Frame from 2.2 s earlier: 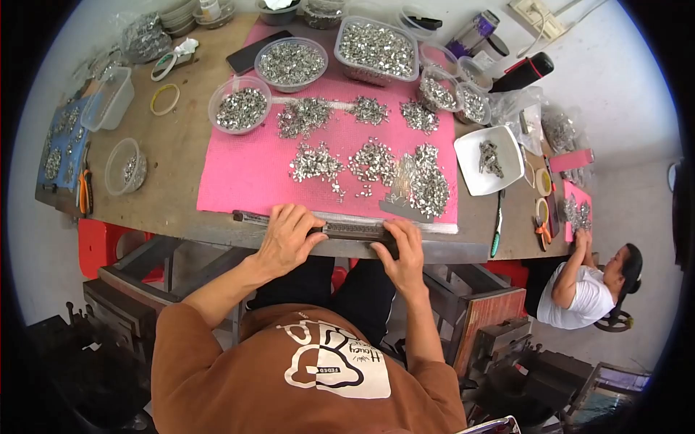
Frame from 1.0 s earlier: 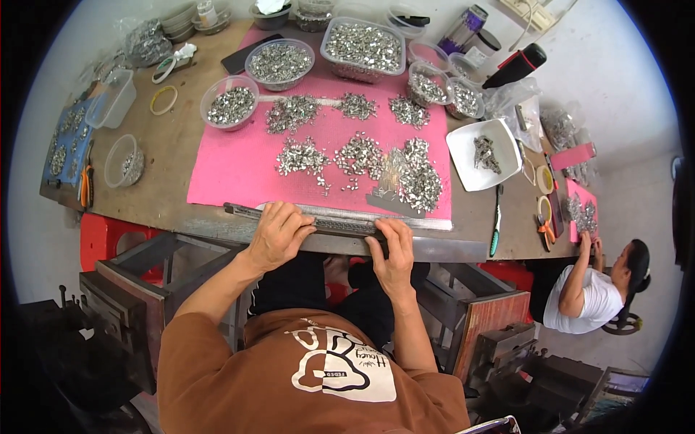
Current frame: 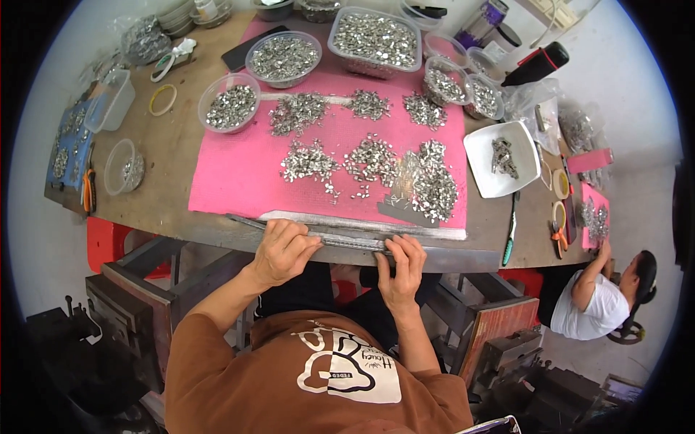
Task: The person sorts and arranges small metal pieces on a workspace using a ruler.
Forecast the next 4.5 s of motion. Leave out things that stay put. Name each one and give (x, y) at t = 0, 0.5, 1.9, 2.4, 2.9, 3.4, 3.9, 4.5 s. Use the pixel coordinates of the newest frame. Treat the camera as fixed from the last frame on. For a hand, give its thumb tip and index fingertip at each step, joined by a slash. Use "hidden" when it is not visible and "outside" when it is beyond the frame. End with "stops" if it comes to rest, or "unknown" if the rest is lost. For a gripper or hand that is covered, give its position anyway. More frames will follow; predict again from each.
left hand: (316, 245)/(314, 239) (332, 228)/(336, 203) (357, 188)/(355, 184) (338, 173)/(335, 170) (344, 190)/(351, 188) (346, 200)/(350, 197) (330, 223)/(329, 216) (331, 223)/(330, 212)
right hand: (379, 253)/(389, 241) (383, 231)/(388, 206) (368, 196)/(373, 195) (372, 198)/(377, 196) (370, 198)/(374, 195) (369, 199)/(374, 197) (354, 224)/(357, 220) (365, 209)/(365, 202)

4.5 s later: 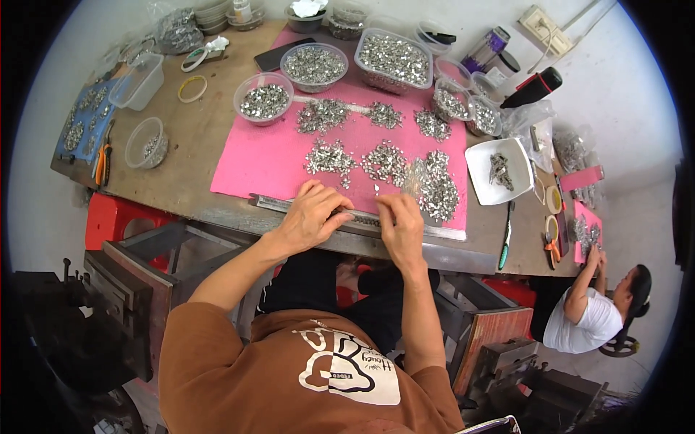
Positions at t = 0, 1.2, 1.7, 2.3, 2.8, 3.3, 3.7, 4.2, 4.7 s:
left hand: (346, 216)/(346, 206) (359, 217)/(350, 203) (359, 208)/(367, 187) (367, 187)/(363, 182) (357, 220)/(355, 215) (354, 195)/(364, 184) (352, 200)/(369, 187) (366, 194)/(364, 188) (368, 205)/(367, 200)
right hand: (378, 206)/(378, 200) (386, 198)/(387, 194) (382, 212)/(377, 194) (379, 201)/(383, 195) (386, 205)/(390, 202) (370, 218)/(373, 214) (380, 204)/(383, 203) (376, 213)/(376, 209) (383, 204)/(386, 201)

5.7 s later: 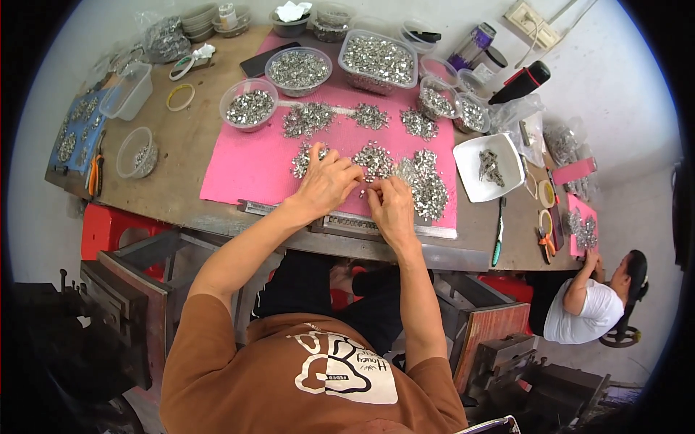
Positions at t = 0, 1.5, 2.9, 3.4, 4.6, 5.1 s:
left hand: (355, 184)/(356, 180) (370, 230)/(367, 223) (374, 229)/(372, 223) (368, 229)/(371, 221) (366, 229)/(368, 220) (288, 220)/(287, 205)
right hand: (370, 192)/(374, 189) (379, 210)/(382, 206) (390, 222)/(389, 216) (381, 226)/(383, 214) (380, 223)/(381, 211) (372, 225)/(379, 212)

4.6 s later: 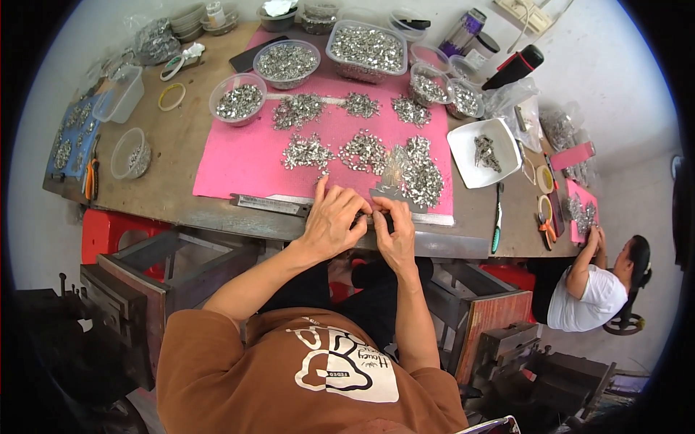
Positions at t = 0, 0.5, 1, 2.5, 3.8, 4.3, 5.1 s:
long metal ruler-like jig: (325, 214) (324, 214) (323, 214) (342, 226) (338, 220) stops
left hand: (361, 218)/(362, 210) (281, 212)/(279, 197) (263, 214)/(260, 194) (345, 233)/(353, 223) (362, 114)/(359, 112) (346, 191)/(346, 188) (347, 193)/(346, 190)
right hand: (375, 212)/(376, 199) (367, 214)/(373, 201) (364, 217)/(367, 211) (386, 240)/(384, 240) (408, 134)/(410, 135) (381, 199)/(380, 195) (378, 219)/(381, 217)

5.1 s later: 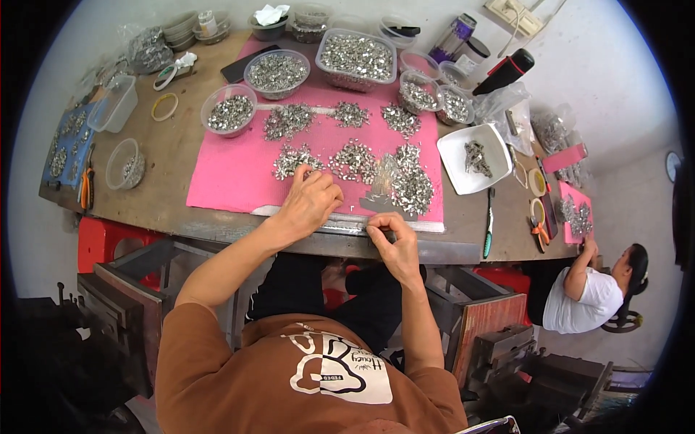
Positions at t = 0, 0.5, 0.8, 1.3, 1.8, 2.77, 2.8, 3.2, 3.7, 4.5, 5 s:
left hand: (338, 202)/(337, 199) (349, 221)/(347, 216) (355, 227)/(354, 221) (353, 228)/(353, 224) (353, 229)/(353, 224) (337, 236)/(343, 220) (337, 236)/(343, 220) (337, 236)/(341, 224) (309, 194)/(303, 189) (309, 197)/(308, 194) (306, 224)/(305, 220)
right hand: (370, 227)/(372, 225) (366, 237)/(366, 229) (375, 233)/(374, 225) (377, 231)/(377, 223) (368, 230)/(372, 221) (361, 222)/(360, 220) (361, 224)/(361, 221) (359, 229)/(361, 225) (373, 195)/(374, 192) (371, 124)/(377, 120) (363, 159)/(363, 158)

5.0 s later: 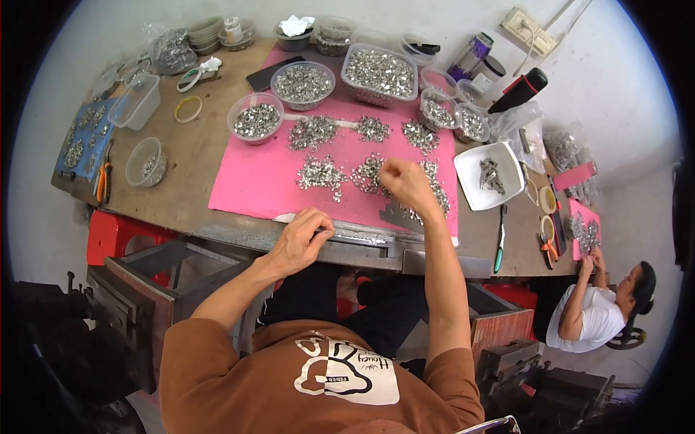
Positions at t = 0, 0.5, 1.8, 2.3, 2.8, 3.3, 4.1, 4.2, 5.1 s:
left hand: (328, 233)/(327, 229) (331, 235)/(331, 231) (327, 205)/(323, 201) (327, 214)/(325, 211) (335, 233)/(333, 230) (335, 235)/(334, 231) (336, 236)/(336, 231) (336, 240)/(337, 233) (324, 211)/(331, 200)
right hand: (385, 173)/(385, 171) (371, 218)/(375, 214) (376, 238)/(378, 235) (372, 242)/(374, 237) (396, 242)/(397, 234) (404, 241)/(404, 234) (404, 239)/(403, 233) (403, 239)/(403, 233) (407, 215)/(411, 215)

